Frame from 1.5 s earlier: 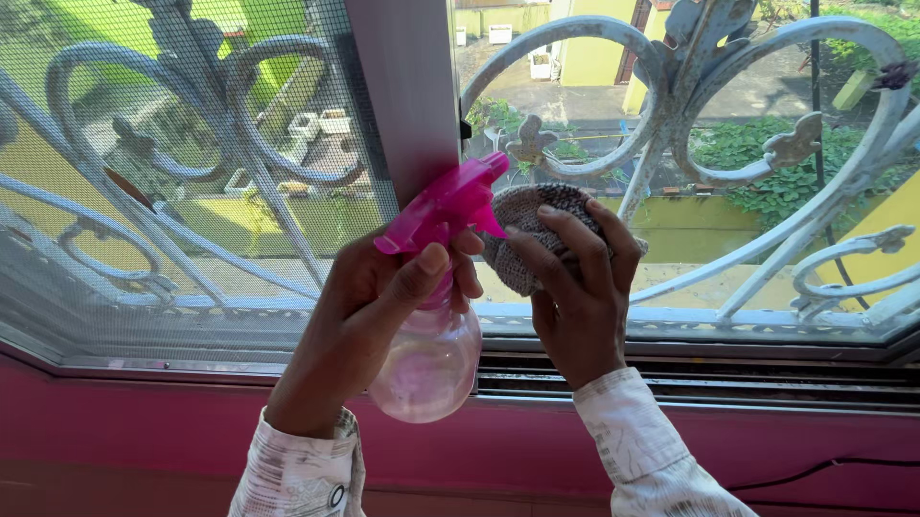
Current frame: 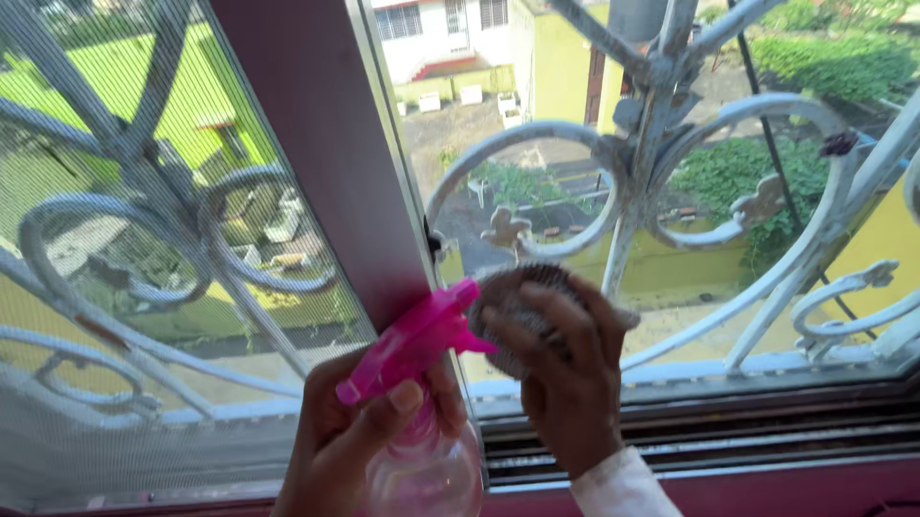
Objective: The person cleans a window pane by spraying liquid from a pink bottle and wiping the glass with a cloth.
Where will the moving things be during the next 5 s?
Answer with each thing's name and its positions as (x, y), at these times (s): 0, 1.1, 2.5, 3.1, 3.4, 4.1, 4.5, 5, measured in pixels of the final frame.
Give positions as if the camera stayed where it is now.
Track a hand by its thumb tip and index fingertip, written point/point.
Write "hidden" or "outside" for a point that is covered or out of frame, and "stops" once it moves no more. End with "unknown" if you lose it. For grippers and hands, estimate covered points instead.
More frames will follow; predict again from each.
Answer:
pink spray bottle: (418, 424) (429, 401) (435, 393) (443, 404) (448, 399) (479, 356) (503, 335) (517, 319)
grey knitted cloth: (539, 316) (618, 221) (579, 278) (579, 312) (629, 251) (629, 243) (639, 255) (658, 280)
left hand: (413, 389)/(446, 401) (422, 359)/(450, 375) (421, 360)/(455, 358) (436, 357)/(463, 361) (432, 348)/(465, 351) (505, 303)/(508, 290) (528, 257)/(528, 253) (530, 250)/(524, 245)
right hand: (536, 352)/(496, 314) (616, 263)/(608, 215) (584, 317)/(556, 278) (593, 355)/(548, 311) (639, 296)/(615, 250) (637, 284)/(612, 243) (638, 295)/(617, 257) (647, 321)/(633, 278)

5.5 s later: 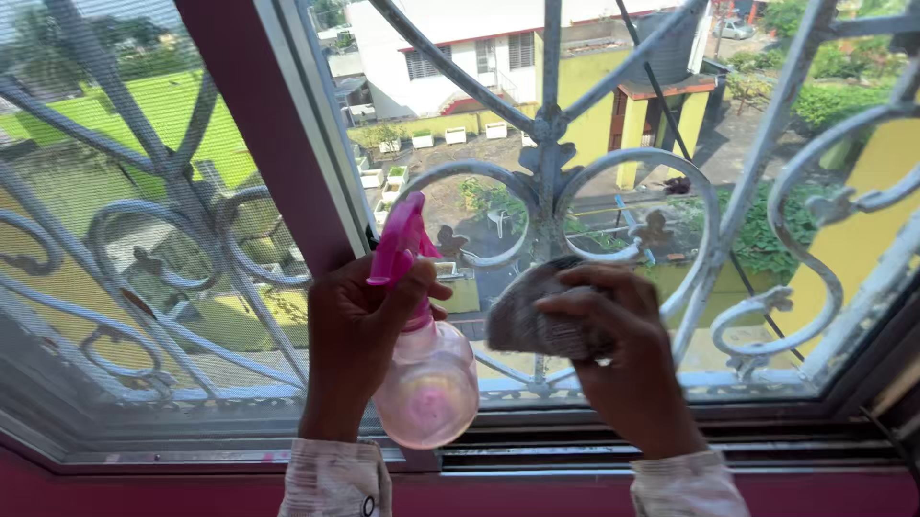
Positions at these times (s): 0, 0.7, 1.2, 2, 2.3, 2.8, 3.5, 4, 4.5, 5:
pink spray bottle: (418, 322) (422, 315) (442, 305) (452, 308) (451, 313) (451, 331) (447, 331) (444, 334) (439, 335) (437, 337)
grey knitted cloth: (558, 310) (599, 268) (602, 275) (596, 300) (592, 299) (583, 266) (563, 282) (559, 295) (574, 287) (595, 268)
left hand: (423, 269)/(431, 266) (415, 275)/(426, 263) (426, 276)/(449, 261) (452, 280)/(458, 266) (462, 295)/(456, 274) (466, 318)/(454, 295) (469, 328)/(452, 293) (466, 328)/(448, 296) (460, 329)/(445, 299) (459, 331)/(444, 297)
right hand: (567, 343)/(548, 305) (603, 303)/(583, 261) (597, 310)/(581, 268) (596, 335)/(575, 294) (597, 336)/(582, 290) (592, 307)/(595, 248) (573, 324)/(568, 269) (570, 334)/(559, 283) (581, 309)/(584, 276) (590, 287)/(602, 257)

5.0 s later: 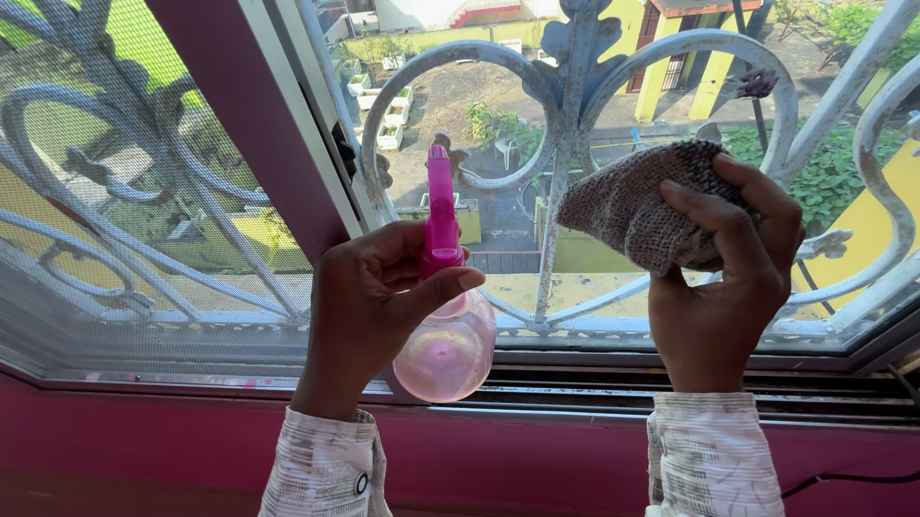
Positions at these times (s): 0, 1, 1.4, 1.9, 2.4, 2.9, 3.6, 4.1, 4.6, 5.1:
pink spray bottle: (443, 281) (444, 278) (448, 274) (453, 279) (461, 274) (517, 246) (594, 199) (590, 191) (596, 189) (616, 191)
grey knitted cloth: (651, 207) (636, 244) (682, 217) (681, 236) (685, 241) (760, 221) (789, 196) (784, 202) (795, 207) (848, 174)
left hand: (471, 276)/(454, 234) (458, 268)/(452, 233) (459, 265)/(459, 238) (464, 269)/(464, 240) (477, 260)/(472, 232) (538, 238)/(533, 207) (602, 176)/(608, 149) (603, 159)/(604, 144) (608, 151)/(605, 137) (627, 150)/(622, 131)
right hand: (638, 232)/(667, 192) (630, 278)/(644, 227) (679, 254)/(705, 201) (674, 264)/(698, 222) (675, 267)/(697, 229) (748, 257)/(791, 204) (778, 233)/(817, 178) (772, 241)/(811, 185) (779, 242)/(814, 187) (834, 214)/(883, 156)

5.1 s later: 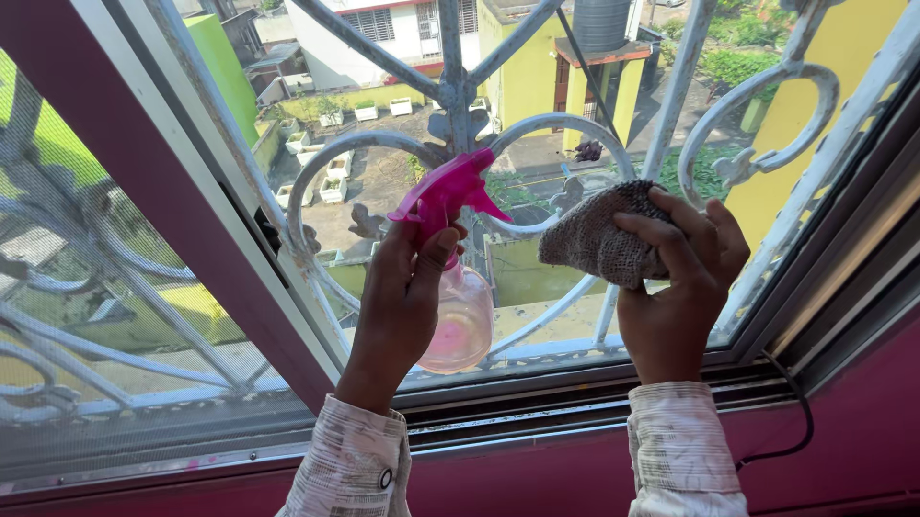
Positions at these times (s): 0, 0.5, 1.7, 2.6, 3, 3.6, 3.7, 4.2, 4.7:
pink spray bottle: (450, 261) (448, 261) (451, 257) (452, 277) (451, 282) (450, 284) (449, 285) (444, 291) (448, 294)
grey knitted cloth: (609, 233) (607, 242) (594, 269) (623, 248) (613, 264) (605, 275) (603, 278) (605, 286) (615, 260)
left hand: (447, 233)/(451, 214) (445, 234)/(447, 213) (450, 228)/(456, 211) (445, 252)/(452, 234) (443, 260)/(449, 242) (439, 261)/(444, 245) (439, 263)/(442, 245) (435, 270)/(439, 253) (445, 274)/(448, 254)
right hand: (613, 260)/(620, 221) (611, 264)/(609, 233) (594, 294)/(593, 258) (627, 280)/(638, 233) (612, 289)/(622, 250) (599, 298)/(607, 267) (596, 299)/(605, 270) (611, 308)/(616, 277) (614, 280)/(623, 255)

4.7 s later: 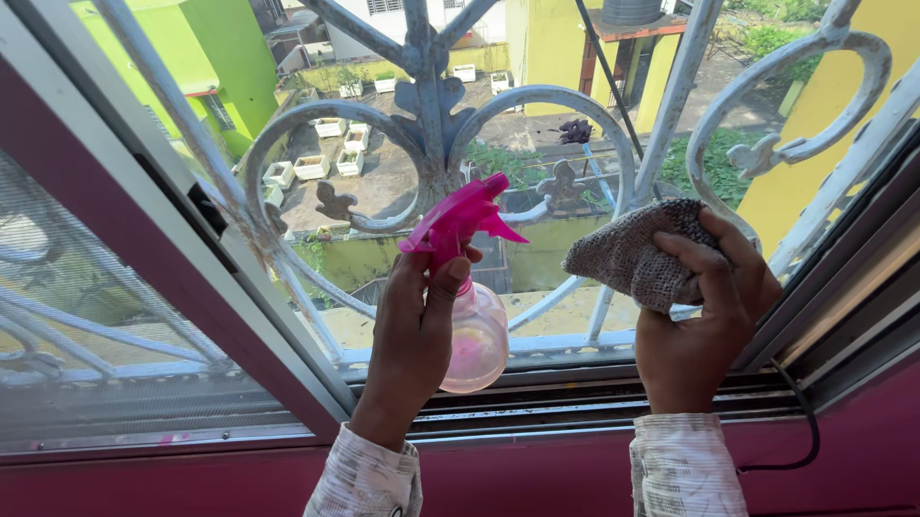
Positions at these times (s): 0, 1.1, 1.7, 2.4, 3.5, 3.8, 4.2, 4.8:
pink spray bottle: (461, 281) (461, 286) (472, 280) (482, 290) (492, 292) (495, 289) (501, 299) (509, 299)
grey knitted cloth: (645, 253) (631, 266) (634, 273) (658, 256) (648, 272) (693, 247) (683, 246) (674, 258)
left hand: (459, 261)/(463, 238) (455, 260)/(463, 240) (464, 259)/(469, 242) (491, 280)/(482, 251) (506, 283)/(494, 248) (506, 284)/(498, 252) (516, 293)/(507, 257) (526, 293)/(512, 259)
right hand: (641, 274)/(656, 249) (614, 306)/(644, 252) (622, 305)/(639, 254) (654, 284)/(670, 244) (631, 299)/(648, 260) (682, 271)/(705, 243) (670, 268)/(694, 239) (660, 286)/(677, 256)

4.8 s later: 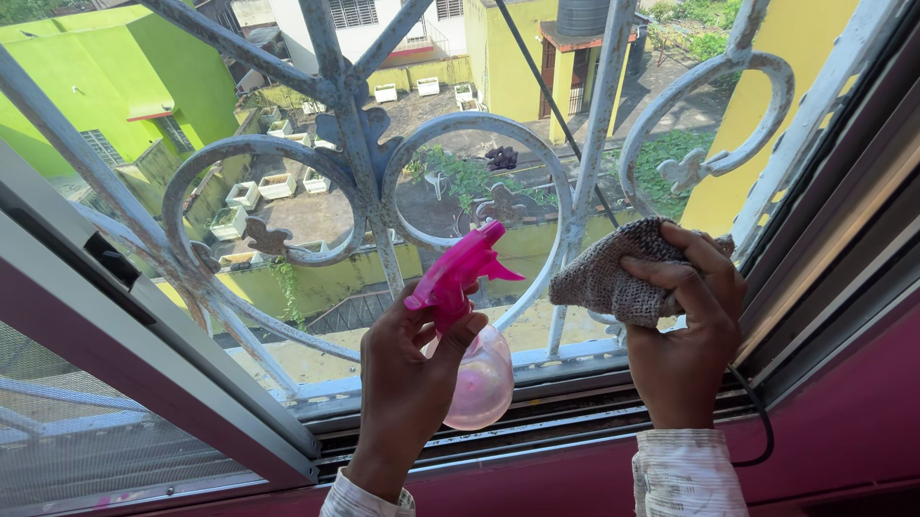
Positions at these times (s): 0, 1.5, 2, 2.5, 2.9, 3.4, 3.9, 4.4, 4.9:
pink spray bottle: (466, 325) (479, 327) (484, 325) (485, 324) (489, 323) (485, 318) (487, 318) (491, 324) (500, 323)
grey knitted cloth: (625, 271) (638, 277) (636, 289) (647, 277) (647, 251) (645, 261) (649, 267) stops
left hand: (482, 318)/(467, 283) (493, 318)/(483, 288) (502, 317)/(489, 286) (499, 313)/(487, 284) (504, 312)/(491, 280) (500, 309)/(485, 275) (502, 310)/(490, 279) (510, 315)/(496, 282) (515, 313)/(504, 278)
right hand: (615, 299)/(627, 270) (629, 301)/(643, 280) (630, 312)/(640, 288) (645, 300)/(658, 276) (646, 274)/(657, 249) (636, 284)/(651, 262) (640, 292)/(653, 268) (650, 289)/(659, 267) (647, 291)/(658, 275)

